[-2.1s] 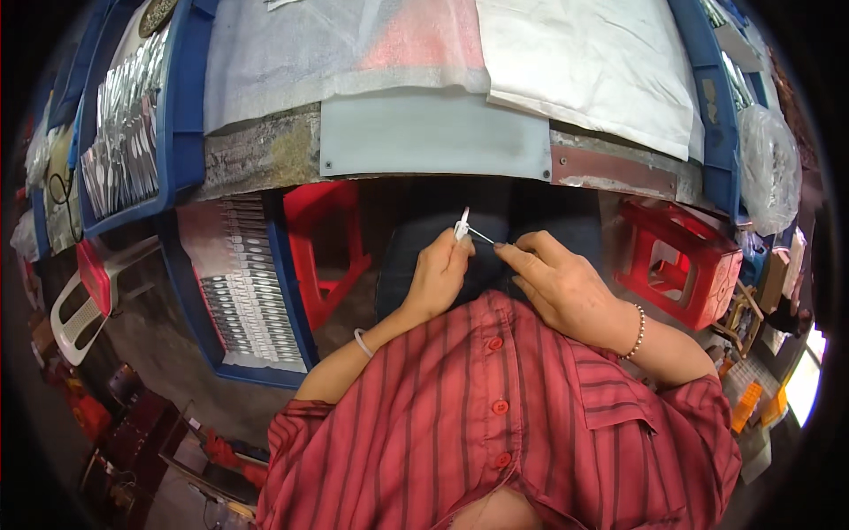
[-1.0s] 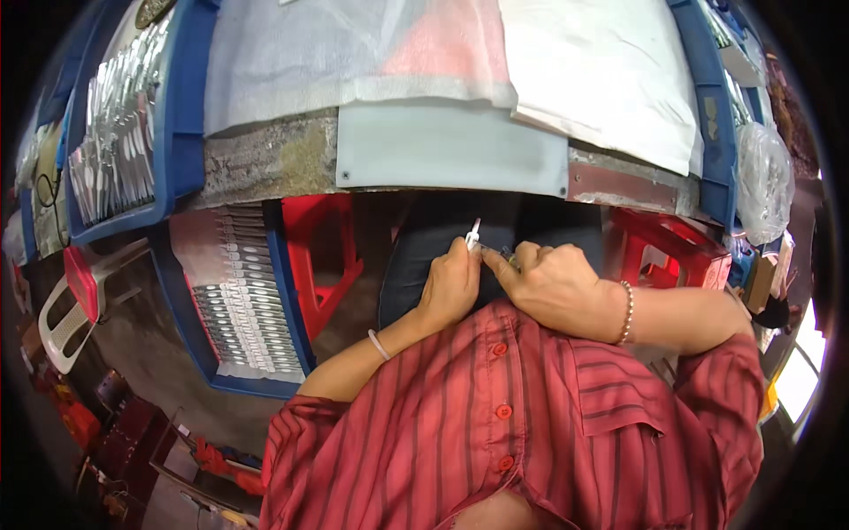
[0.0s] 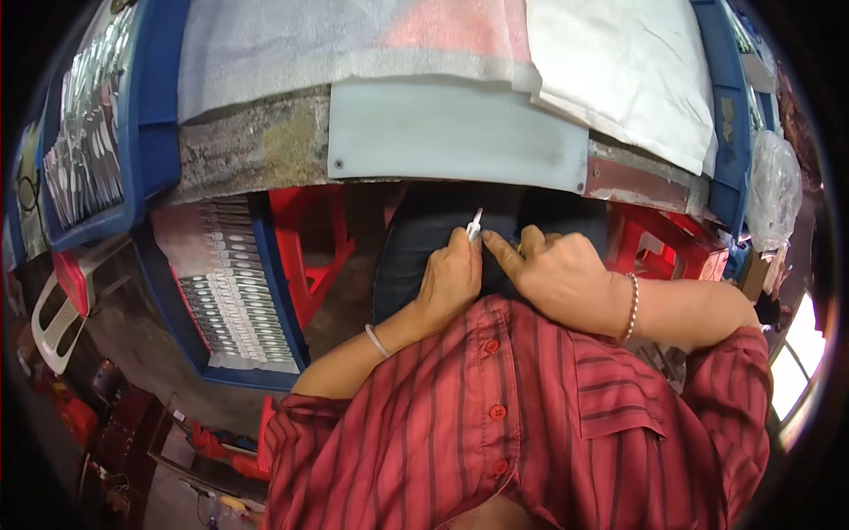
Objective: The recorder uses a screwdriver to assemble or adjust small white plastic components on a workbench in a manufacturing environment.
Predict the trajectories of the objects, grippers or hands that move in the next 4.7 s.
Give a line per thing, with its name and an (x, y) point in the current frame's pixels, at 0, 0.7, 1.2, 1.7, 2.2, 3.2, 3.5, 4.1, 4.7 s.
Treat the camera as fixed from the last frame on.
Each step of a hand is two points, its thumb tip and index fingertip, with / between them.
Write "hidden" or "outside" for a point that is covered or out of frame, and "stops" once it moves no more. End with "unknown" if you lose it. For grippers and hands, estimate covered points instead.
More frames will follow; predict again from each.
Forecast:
small screwdriver with grey and yellow handle: (515, 248) (509, 260) (516, 261) (495, 244) (505, 245) (506, 261) (507, 272) stops
silver drawing compass with white head: (474, 232) (468, 241) (470, 238) (471, 233) (471, 232) (464, 281) (474, 279) (458, 275) (441, 281)
left hand: (478, 239)/(467, 245) (471, 239)/(467, 249) (472, 240)/(469, 250) (470, 236)/(462, 243) (473, 241)/(463, 244) (466, 263)/(472, 253) (464, 274)/(463, 262) (448, 271)/(449, 260) (434, 278)/(441, 268)
right hand: (526, 270)/(496, 236) (534, 282)/(517, 248) (528, 268)/(514, 245) (519, 265)/(501, 236) (517, 265)/(496, 237) (492, 290)/(482, 274) (454, 295)/(472, 309) (443, 296)/(454, 309) (433, 307)/(442, 318)

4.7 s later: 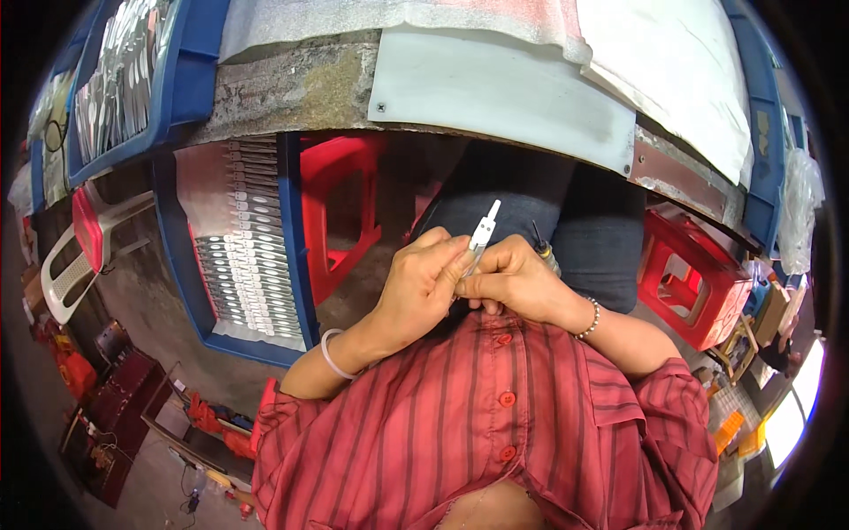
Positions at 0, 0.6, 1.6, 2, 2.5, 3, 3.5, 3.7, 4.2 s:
silver drawing compass with white head: (475, 252) (462, 259) (420, 260) (375, 273) (162, 285) (200, 252) (171, 283) (171, 283) hidden
left hand: (466, 254)/(474, 245) (457, 267)/(460, 258) (423, 248)/(460, 257) (403, 249)/(423, 257) (293, 291)/(283, 279) (311, 294)/(297, 284) (308, 294)/(296, 284) (304, 298)/(294, 290) (450, 288)/(436, 228)
right hand: (460, 287)/(468, 300) (451, 295)/(463, 311) (476, 268)/(469, 270) (427, 297)/(393, 285) (194, 241)/(197, 229) (218, 220)/(216, 215) (206, 225)/(200, 220) (293, 237)/(280, 227) (537, 244)/(540, 220)

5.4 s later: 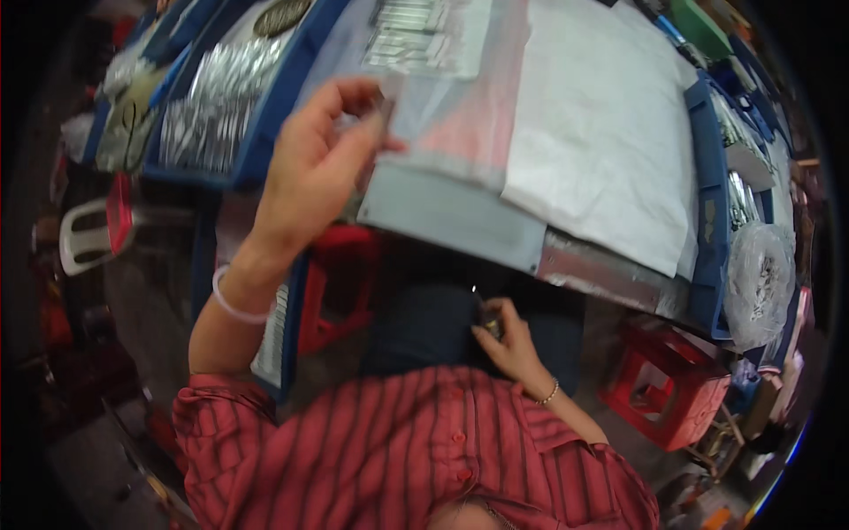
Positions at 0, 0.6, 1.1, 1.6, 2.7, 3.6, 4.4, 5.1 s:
small screwdriver with grey and yellow handle: (488, 319) (483, 345) (478, 345) (468, 336) (472, 329) (482, 338) (470, 327) (484, 336)
silver drawing compass with white head: (381, 126) (443, 324) (444, 326) (447, 323) (451, 315) stops
left hand: (381, 122)/(388, 96) (442, 330)/(458, 340) (447, 332)/(457, 340) (447, 331)/(440, 332) (451, 323)/(442, 324) stops
right hand: (476, 331)/(488, 311) (498, 372)/(489, 341) (492, 369)/(481, 340) (475, 350)/(471, 334) (475, 337)/(466, 318) (488, 352)/(484, 328) (474, 340)/(465, 314) (479, 349)/(469, 331)

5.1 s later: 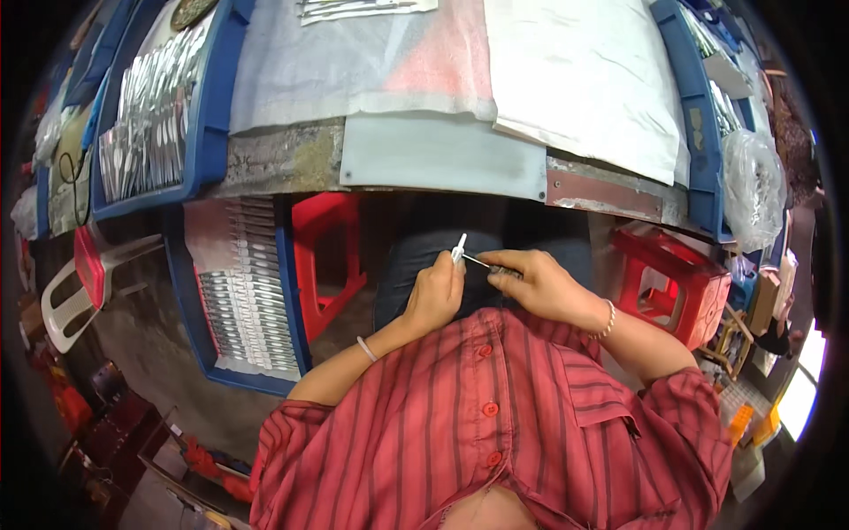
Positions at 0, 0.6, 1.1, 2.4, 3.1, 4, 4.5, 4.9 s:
small screwdriver with grey and yellow handle: (497, 269) (497, 274) hidden (499, 269) (491, 263) (483, 258) (494, 255) (494, 255)
right hand: (496, 284)/(480, 267) (506, 284)/(494, 262) (498, 286)/(482, 255) (508, 290)/(496, 260) (503, 283)/(486, 260) (487, 270)/(472, 259) (447, 297)/(446, 299) (438, 293)/(450, 306)

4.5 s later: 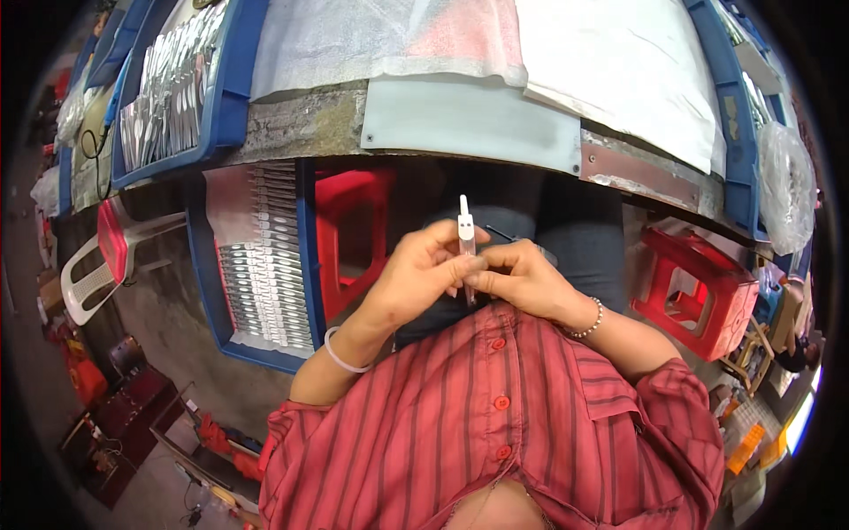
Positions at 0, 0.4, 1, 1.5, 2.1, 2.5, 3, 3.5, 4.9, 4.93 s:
small screwdriver with grey and yellow handle: (511, 238) (511, 238) (511, 238) (511, 238) (511, 238) (511, 238) (511, 238) (511, 238) (535, 255) (536, 254)
silver drawing compass with white head: (467, 246) (473, 243) (466, 240) (462, 255) (455, 265) (455, 268) (449, 268) (420, 259) (483, 246) (481, 246)
left hand: (475, 254)/(480, 246) (468, 246)/(469, 236) (459, 244)/(463, 235) (454, 259)/(460, 250) (450, 270)/(456, 261) (450, 274)/(453, 267) (454, 260)/(469, 252) (403, 254)/(434, 268) (490, 252)/(498, 262) (490, 253)/(497, 263)
right hand: (469, 280)/(467, 283) (460, 276)/(472, 291) (451, 273)/(462, 290) (448, 283)/(461, 301) (443, 295)/(454, 310) (442, 299)/(451, 312) (442, 292)/(445, 301) (470, 267)/(466, 269) (549, 274)/(541, 247) (551, 269)/(543, 242)

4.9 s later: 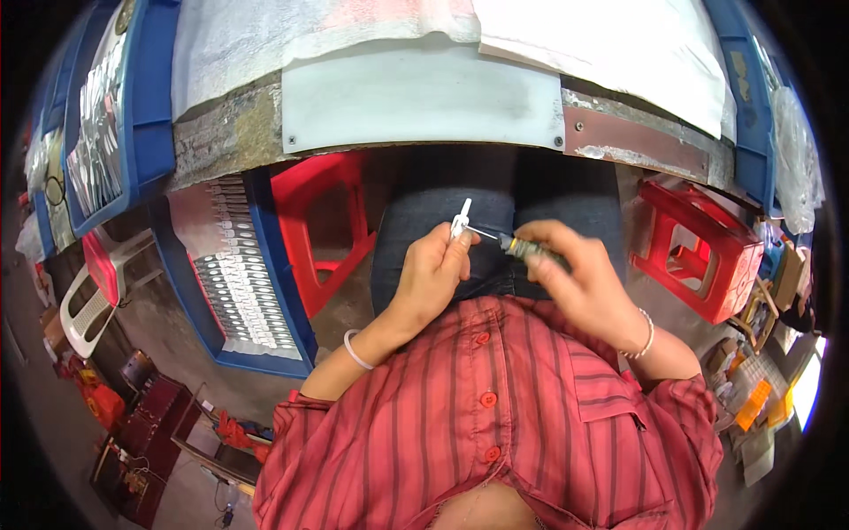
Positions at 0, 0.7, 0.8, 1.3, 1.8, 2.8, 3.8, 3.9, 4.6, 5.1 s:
small screwdriver with grey and yellow handle: (516, 246) (505, 250) (509, 252) (502, 251) (506, 244) (511, 243) (481, 228) (503, 233) (470, 212) (504, 244)
silver drawing compass with white head: (458, 229) (460, 230) (461, 230) (462, 228) (462, 221) (457, 218) (458, 221) (456, 217) (458, 210) (428, 248)
left hand: (468, 237)/(478, 246) (468, 234)/(476, 247) (470, 235)/(477, 247) (472, 235)/(474, 243) (470, 229)/(465, 237) (465, 226)/(465, 235) (466, 228)/(461, 234) (463, 223)/(460, 231) (463, 218)/(458, 225) (414, 209)/(461, 231)
right hand: (536, 259)/(525, 227) (531, 272)/(514, 238) (532, 273)/(515, 237) (519, 279)/(508, 243) (519, 276)/(488, 230) (518, 265)/(500, 229) (516, 257)/(493, 225) (515, 261)/(481, 224) (510, 244)/(490, 214) (531, 269)/(510, 243)

